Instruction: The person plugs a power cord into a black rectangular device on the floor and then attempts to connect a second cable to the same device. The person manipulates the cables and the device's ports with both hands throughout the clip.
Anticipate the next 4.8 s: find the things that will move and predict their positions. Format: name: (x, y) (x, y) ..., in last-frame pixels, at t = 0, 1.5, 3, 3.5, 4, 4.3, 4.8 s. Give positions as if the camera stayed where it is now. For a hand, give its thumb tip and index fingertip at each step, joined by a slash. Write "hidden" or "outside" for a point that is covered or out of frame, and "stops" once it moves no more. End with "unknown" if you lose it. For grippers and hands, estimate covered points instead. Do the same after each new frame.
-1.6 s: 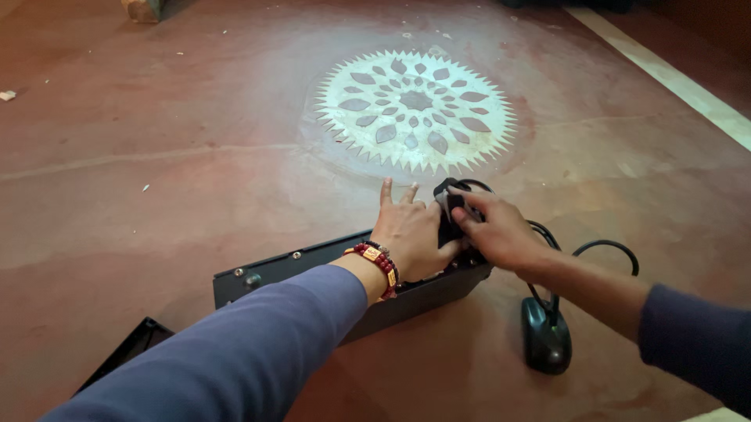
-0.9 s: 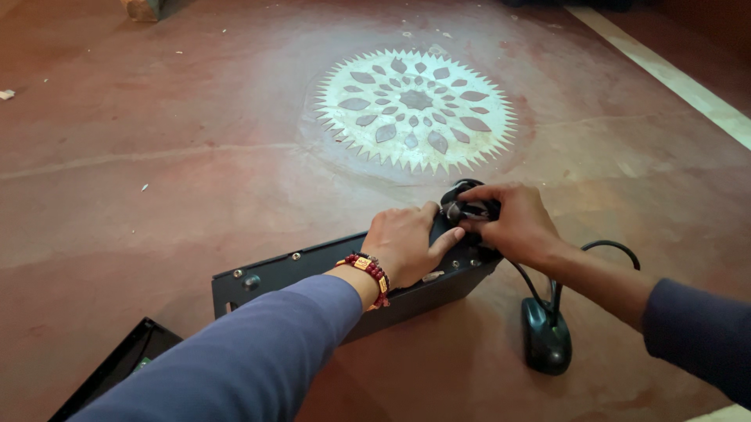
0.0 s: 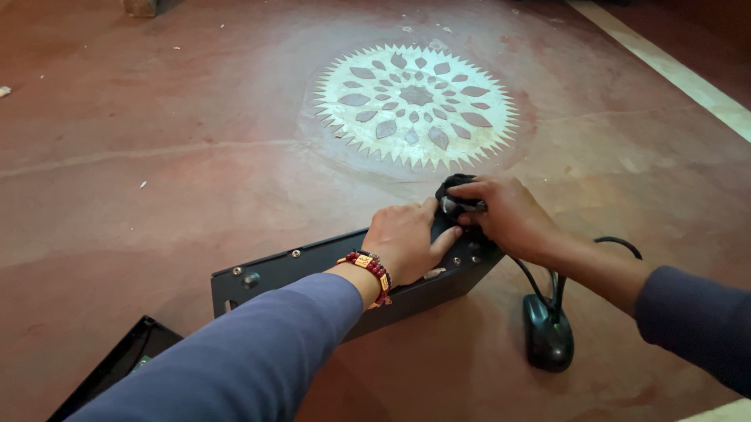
black and grey striped cloth: (459, 202) (449, 199) (469, 202) (474, 202) (478, 200) (478, 195) (467, 197)
right hand: (464, 219)/(453, 189) (448, 209)/(442, 190) (463, 220)/(463, 190) (460, 216)/(466, 190) (462, 213)/(470, 197) (463, 209)/(472, 197) (463, 208)/(469, 188)

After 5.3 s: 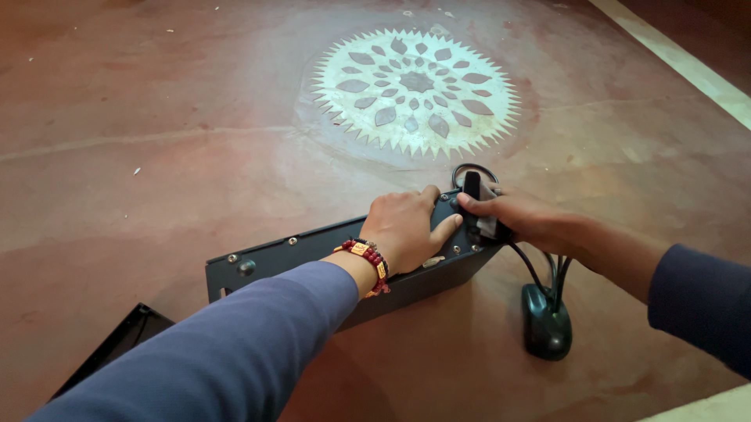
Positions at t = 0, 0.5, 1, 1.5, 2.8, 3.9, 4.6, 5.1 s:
right hand: (459, 198)/(458, 209) (461, 202)/(459, 200) (463, 209)/(472, 182) (460, 202)/(464, 210) (467, 203)/(473, 219) (466, 213)/(470, 183) (469, 207)/(472, 225) (466, 212)/(479, 226)

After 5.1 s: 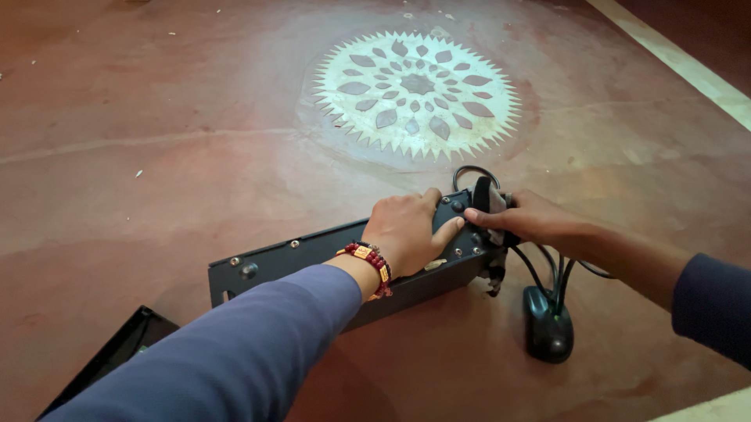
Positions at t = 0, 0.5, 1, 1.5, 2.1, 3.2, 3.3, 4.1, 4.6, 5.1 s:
black and grey striped cloth: (493, 211) (500, 233) (510, 250) (513, 252) (512, 249) (587, 185) (580, 189) (537, 177) (522, 188) (518, 188)
black power cord with plug: (563, 264) (563, 264) (563, 264) (563, 264) (563, 264) (576, 174) (568, 180) (508, 186) (506, 178) (509, 163)
left hand: (461, 222)/(433, 210) (461, 223)/(434, 210) (459, 222)/(431, 212) (459, 224)/(431, 211) (496, 245)/(482, 235) (539, 223)/(529, 216) (523, 215)/(517, 211) (472, 220)/(461, 213) (468, 226)/(454, 225) (474, 220)/(475, 180)
right hand: (467, 214)/(481, 228) (469, 214)/(477, 233) (484, 197)/(483, 228) (484, 211)/(490, 239) (502, 234)/(503, 202) (584, 167)/(593, 180) (582, 168)/(589, 180) (527, 174)/(539, 165) (513, 197)/(522, 177) (514, 198)/(518, 178)

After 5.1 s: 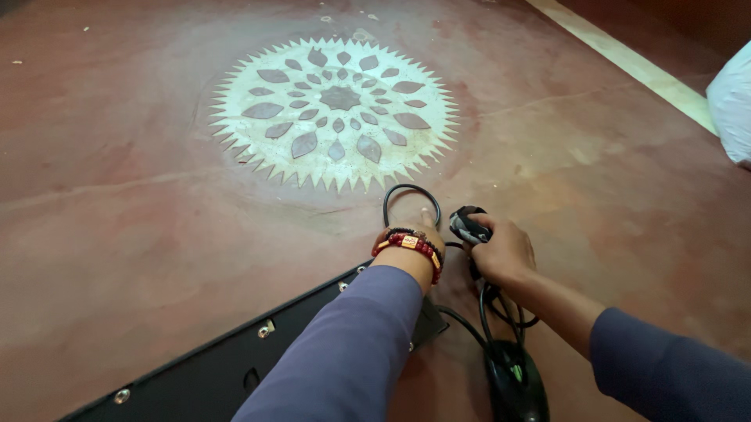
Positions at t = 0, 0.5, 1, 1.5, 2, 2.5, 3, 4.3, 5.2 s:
black and grey striped cloth: (471, 230) (472, 225) (481, 211) (405, 243) (398, 254) (397, 245) (372, 249) (395, 268) (386, 278)
black power cord with plug: (446, 244) (446, 240) (446, 193) (367, 264) (360, 272) (363, 262) (351, 254) (363, 261) (349, 269)
left hand: (423, 275)/(421, 222) (424, 262)/(422, 247) (430, 204)/(449, 170) (368, 299)/(349, 248) (367, 305)/(335, 255) (380, 283)/(344, 266) (348, 288)/(346, 239) (361, 273)/(304, 240) (362, 284)/(347, 238)
right hand: (467, 243)/(470, 217) (466, 238)/(474, 212) (479, 187)/(471, 192) (385, 238)/(386, 229) (373, 260)/(390, 236) (371, 259)/(402, 222) (361, 264)/(378, 222) (380, 262)/(388, 246) (365, 269)/(387, 265)

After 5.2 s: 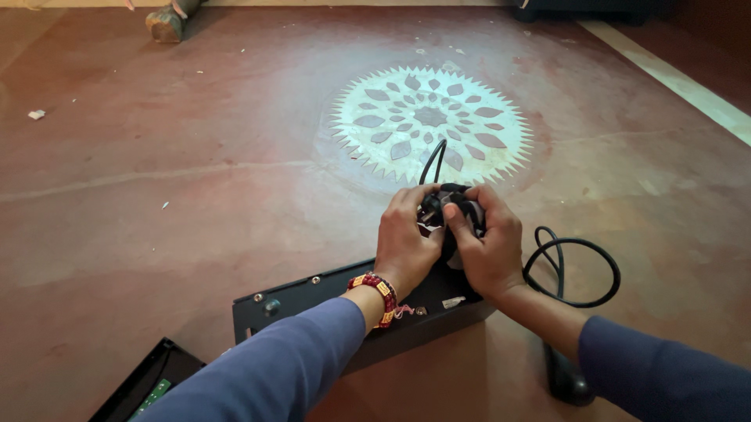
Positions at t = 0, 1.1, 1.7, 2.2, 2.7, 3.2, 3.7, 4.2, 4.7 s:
left hand: (443, 221)/(435, 187) (439, 227)/(434, 197) (440, 225)/(434, 200) (444, 224)/(434, 201) (441, 224)/(431, 203) (442, 224)/(432, 201) stops
right hand: (449, 206)/(463, 208) (433, 212)/(456, 205) (439, 217)/(465, 213) (445, 206)/(461, 194) (450, 202)/(456, 199) (447, 203)/(456, 197) (449, 199)/(457, 198) (450, 200)/(458, 199) (443, 200)/(456, 196)

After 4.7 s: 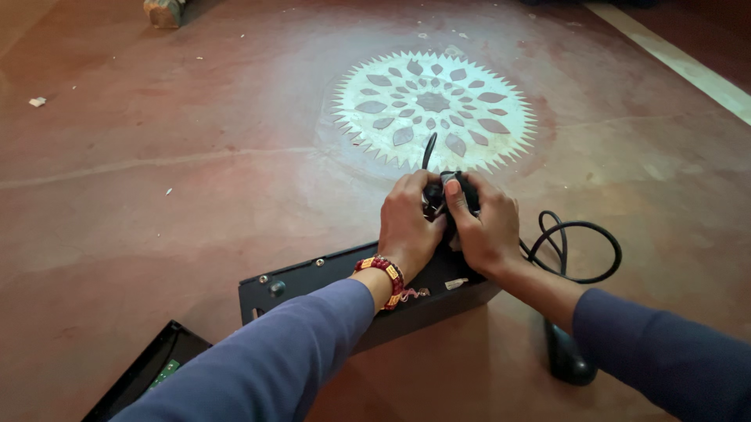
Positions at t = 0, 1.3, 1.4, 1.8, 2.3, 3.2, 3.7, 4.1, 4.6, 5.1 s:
right hand: (446, 183)/(458, 179) (448, 193)/(468, 191) (446, 193)/(465, 189) (438, 195)/(457, 188) (443, 198)/(464, 199) (443, 198)/(461, 191) (443, 198)/(461, 188) (443, 198)/(462, 186) (443, 195)/(463, 179) (449, 193)/(466, 189)

